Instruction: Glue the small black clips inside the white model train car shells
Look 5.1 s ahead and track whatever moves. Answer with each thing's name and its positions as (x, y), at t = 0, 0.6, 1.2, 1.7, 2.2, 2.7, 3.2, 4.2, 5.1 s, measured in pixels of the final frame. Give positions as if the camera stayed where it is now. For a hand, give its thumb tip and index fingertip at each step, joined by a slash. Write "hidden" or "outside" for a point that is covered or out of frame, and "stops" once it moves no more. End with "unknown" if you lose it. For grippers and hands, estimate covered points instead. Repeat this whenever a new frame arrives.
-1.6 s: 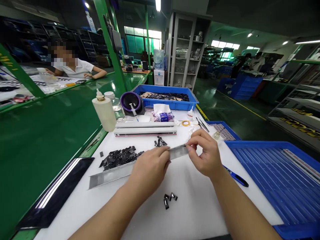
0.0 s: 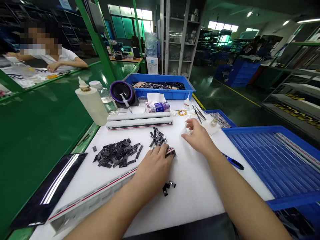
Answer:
white model train car shell with red stripe: (120, 183) (114, 186) (118, 183) (119, 183) (118, 182) (118, 181) (118, 182) (118, 181) (125, 171)
translucent needle-tip glue bottle: (186, 131) (205, 126) (200, 145) (197, 147) (196, 147) (196, 147) (198, 146) (217, 126) (187, 132)
left hand: (162, 163)/(171, 158) (168, 161)/(174, 158) (172, 162)/(176, 159) (173, 162)/(176, 159) (173, 162)/(176, 160) (173, 161)/(175, 160) (171, 162)/(176, 160) (172, 161)/(176, 160) (168, 159)/(175, 156)
right hand: (185, 134)/(186, 125) (204, 117)/(193, 119) (189, 146)/(189, 152) (185, 146)/(185, 152) (185, 147)/(184, 152) (184, 147)/(184, 152) (185, 146)/(184, 150) (220, 122)/(201, 126) (186, 137)/(187, 123)

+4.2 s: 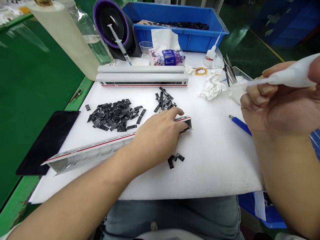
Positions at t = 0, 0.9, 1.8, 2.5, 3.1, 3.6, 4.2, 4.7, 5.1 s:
white model train car shell with red stripe: (120, 143) (128, 134) (122, 140) (117, 144) (114, 145) (115, 144) (119, 137) stops
translucent needle-tip glue bottle: (295, 75) (204, 96) (205, 101) stops
left hand: (180, 132)/(185, 131) (175, 128)/(183, 125) (178, 129)/(183, 127) (176, 131)/(186, 129) (178, 130)/(185, 129) (178, 129)/(185, 129) (181, 127)/(187, 125) (183, 130)/(187, 129) (179, 129)/(186, 127)
right hand: (318, 61)/(247, 79) (203, 103)/(209, 81) outside (204, 111)/(206, 117) outside (266, 73)/(275, 64) (225, 100)/(218, 103) (191, 162)/(182, 162) (184, 160)/(177, 159)

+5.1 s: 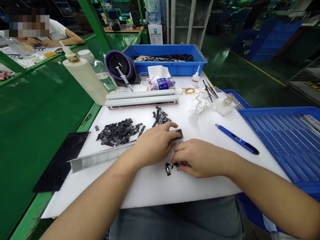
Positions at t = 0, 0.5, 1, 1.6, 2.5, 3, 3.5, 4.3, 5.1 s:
white model train car shell with red stripe: (125, 151) (125, 150) (126, 151) (164, 148) (164, 154) (162, 150) (167, 146) (169, 146) (178, 145)
small black clip: (179, 134) (179, 133) (180, 134) (185, 139) (201, 152) (208, 146) (212, 142) (209, 144) (208, 146)
translucent needle-tip glue bottle: (193, 117) (193, 117) (193, 117) (193, 117) hidden hidden (195, 112) (155, 113) (141, 147)
small black clip: (176, 164) (196, 134) (220, 98) (227, 96) hidden hidden hidden hidden hidden
left hand: (173, 141)/(180, 139) (175, 140)/(180, 138) (176, 143)/(179, 138) (199, 171)/(202, 161) (119, 165)/(107, 145) (116, 165)/(125, 161) (123, 165)/(123, 163) (135, 159)/(129, 159) (135, 159)/(132, 154)
right hand: (179, 167)/(174, 167) (184, 169)/(184, 176) (226, 94)/(227, 97) (231, 91)/(231, 92) (123, 163)/(120, 168) (174, 151)/(166, 140) (191, 118)/(197, 103) (147, 110)/(145, 106) (111, 157)/(123, 159)

